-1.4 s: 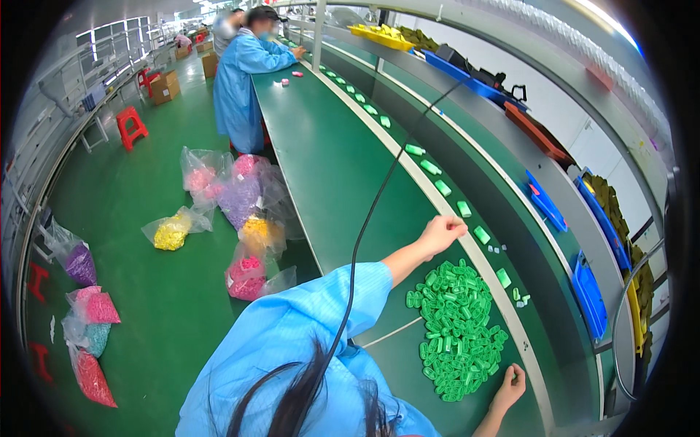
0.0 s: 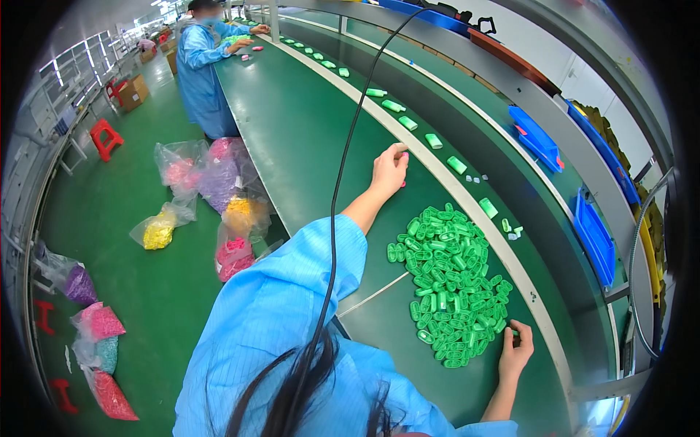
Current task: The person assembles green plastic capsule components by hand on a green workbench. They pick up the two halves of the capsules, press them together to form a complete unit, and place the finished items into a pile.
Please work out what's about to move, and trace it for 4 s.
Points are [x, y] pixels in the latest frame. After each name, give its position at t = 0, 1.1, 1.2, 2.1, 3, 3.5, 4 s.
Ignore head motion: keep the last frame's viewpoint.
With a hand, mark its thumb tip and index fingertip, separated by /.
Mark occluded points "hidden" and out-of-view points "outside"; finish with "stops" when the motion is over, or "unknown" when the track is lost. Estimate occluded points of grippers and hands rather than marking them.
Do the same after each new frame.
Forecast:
pink plastic capsule piece: [404, 157] [335, 114] [339, 115] [384, 164] [268, 60] hidden hidden
left hand: [406, 157]/[404, 148] [340, 117]/[339, 110] [335, 114]/[336, 108] [380, 168]/[387, 161] [298, 113]/[295, 102] [394, 193]/[396, 186] [227, 265]/[227, 265]
right hand: [510, 331]/[513, 325] [518, 352]/[523, 346] [519, 352]/[523, 346] [519, 353]/[523, 347] [524, 353]/[526, 351] [521, 345]/[524, 342] [533, 346]/[536, 341]

